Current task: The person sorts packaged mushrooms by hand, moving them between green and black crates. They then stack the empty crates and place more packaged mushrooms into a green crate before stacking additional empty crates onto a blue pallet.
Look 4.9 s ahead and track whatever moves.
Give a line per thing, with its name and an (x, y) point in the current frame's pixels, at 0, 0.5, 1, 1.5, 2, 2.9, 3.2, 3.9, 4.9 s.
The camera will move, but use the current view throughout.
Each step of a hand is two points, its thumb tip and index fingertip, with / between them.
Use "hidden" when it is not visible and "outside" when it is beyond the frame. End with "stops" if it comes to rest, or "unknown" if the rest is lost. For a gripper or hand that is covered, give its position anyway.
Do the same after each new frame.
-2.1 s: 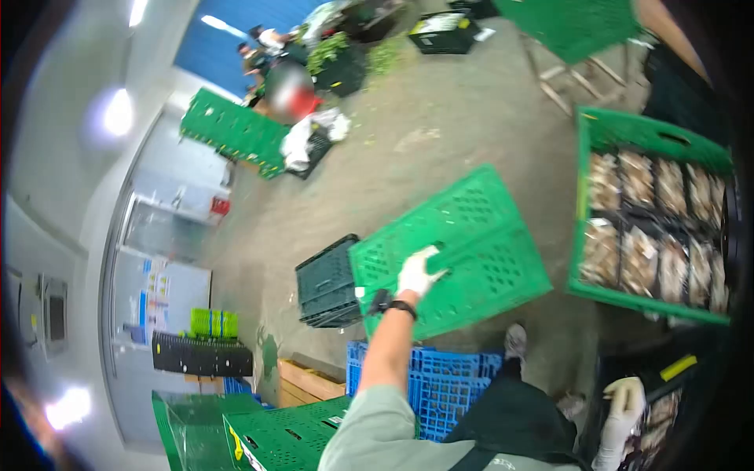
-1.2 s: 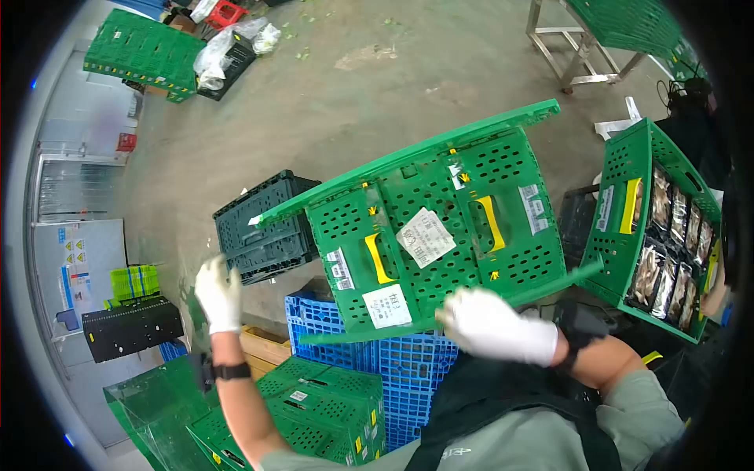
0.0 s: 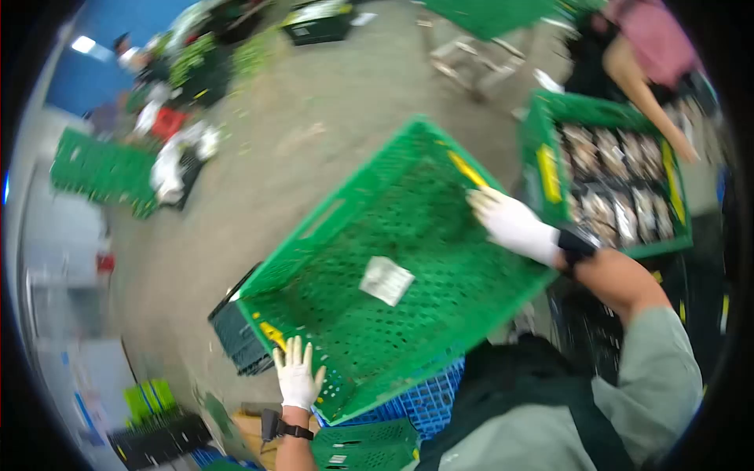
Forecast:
green folding crate: (395, 277) (419, 265) stops
pair of mushroom packs: hidden (638, 326) (638, 326) (637, 320) (664, 332) (705, 318) (602, 256) (474, 247) hidden
pair of mushroom packs: hidden (615, 354) (615, 354) (615, 354) (617, 360) (684, 329) (483, 359) (415, 321) hidden
left hand: (322, 369)/(310, 346) (397, 356)/(387, 343) (668, 340)/(666, 338) (617, 324)/(617, 311) (628, 350)/(628, 342) (675, 332)/(672, 331) (454, 390)/(450, 402) (403, 277)/(390, 268) (674, 328)/(676, 310)
right hand: (492, 243)/(480, 219) (636, 350)/(633, 341) (657, 382)/(656, 381) (649, 321)/(652, 316) (675, 339)/(676, 338) unknown

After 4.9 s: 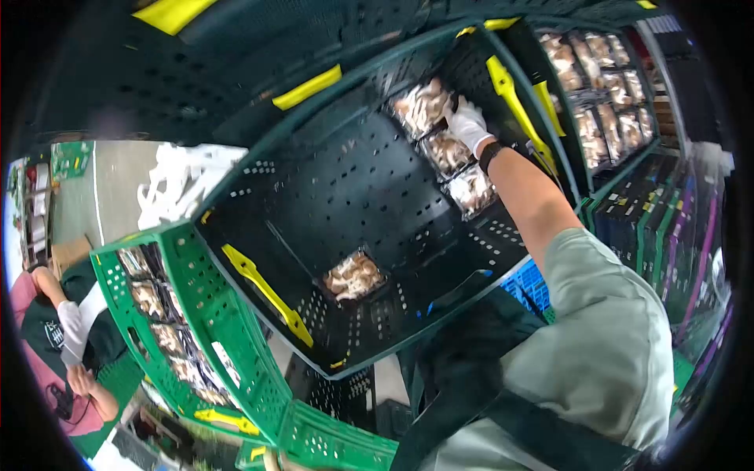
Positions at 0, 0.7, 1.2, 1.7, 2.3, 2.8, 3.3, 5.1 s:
pair of mushroom packs: (431, 124) (417, 134) (406, 132) (572, 121) (472, 262) outside outside hidden
mushroom pack: (355, 276) (342, 274) (367, 243) (448, 202) (215, 410) outside (355, 470) hidden
mushroom pack: (470, 191) (470, 191) (470, 191) (479, 185) (334, 432) outside (380, 459) hidden
left hand: (288, 461)/(266, 459) (361, 260)/(351, 260) (357, 236)/(354, 234) (463, 188)/(457, 184) (266, 435)/(264, 433) outside outside unknown
right hand: (444, 108)/(460, 98) (433, 114)/(439, 116) (437, 97)/(440, 96) (622, 106)/(626, 91) unknown

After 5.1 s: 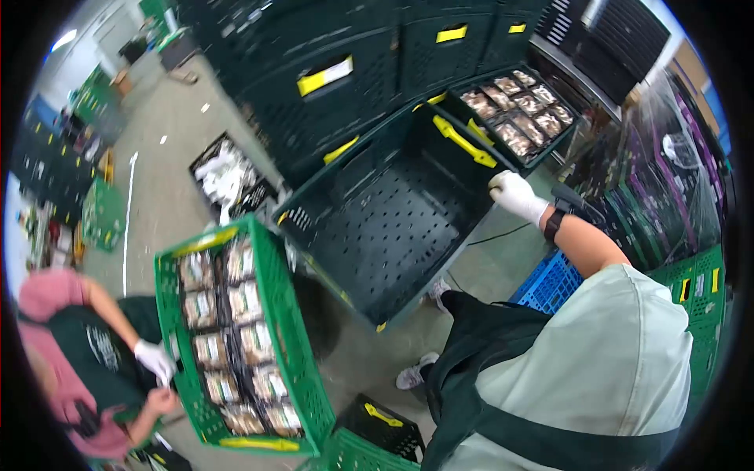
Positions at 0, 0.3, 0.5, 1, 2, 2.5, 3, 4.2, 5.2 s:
pair of mushroom packs: (479, 104) (479, 104) (479, 104) (480, 104) hidden hidden hidden (546, 55) (231, 313)
pair of mushroom packs: (515, 138) (515, 138) (515, 138) (515, 138) hidden hidden hidden (540, 77) (241, 368)

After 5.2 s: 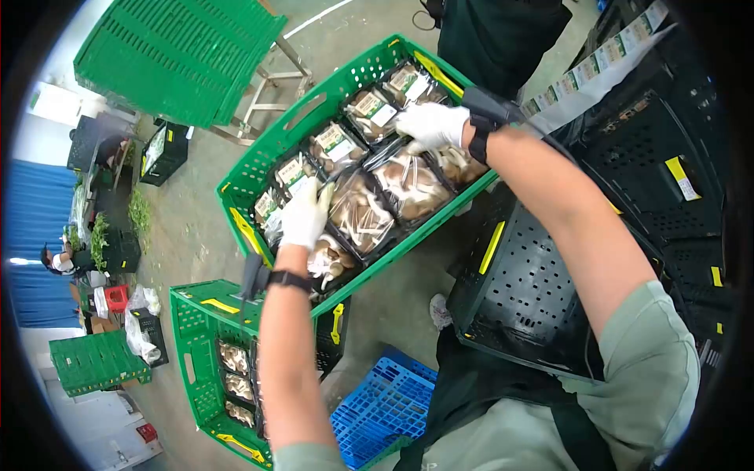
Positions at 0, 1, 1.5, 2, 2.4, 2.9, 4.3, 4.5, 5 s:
black folding crate: (536, 288) (536, 288) (536, 288) (536, 288) (536, 288) (536, 288) (536, 288) (536, 288) (550, 263)
pair of mushroom packs: (418, 179) (526, 242) hidden hidden hidden hidden hidden hidden hidden
pair of mushroom packs: (353, 221) (434, 323) hidden hidden hidden hidden hidden hidden hidden
mushroom pack: hidden hidden (651, 349) (651, 349) (651, 349) (668, 364) (656, 353) (654, 329) (660, 321)
left hand: (332, 191)/(319, 195) (528, 402)/(522, 390) (598, 386)/(603, 377) (620, 388)/(625, 381) (595, 404)/(593, 398) (540, 450)/(538, 443) (550, 453)/(549, 446) (533, 462)/(532, 456) (474, 356)/(461, 344)
right hand: (408, 148)/(403, 132) (711, 317)/(706, 315) (681, 390)/(682, 388) (666, 344)/(669, 341) (671, 354)/(673, 346) (680, 352)/(685, 349) (674, 342)/(675, 340) (671, 321)/(673, 317) (631, 295)/(633, 291)

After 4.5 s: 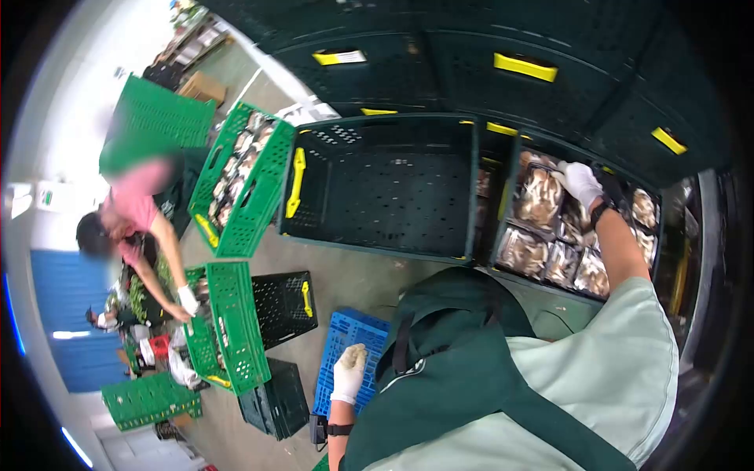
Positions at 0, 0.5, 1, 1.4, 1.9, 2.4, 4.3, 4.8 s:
black folding crate: (379, 186) (380, 184) (377, 219) (342, 250) (196, 387) (180, 449) hidden (233, 414)
left hand: (363, 353)/(363, 347) (281, 246)/(275, 240) (292, 258)/(283, 255) (279, 288)/(278, 281) (194, 467)/(184, 462) outside unknown
right hand: (553, 175)/(560, 171) (473, 173)/(485, 170) (497, 181)/(497, 188) (446, 172)/(449, 176) (165, 265)/(165, 250) (137, 414)/(134, 408) unknown

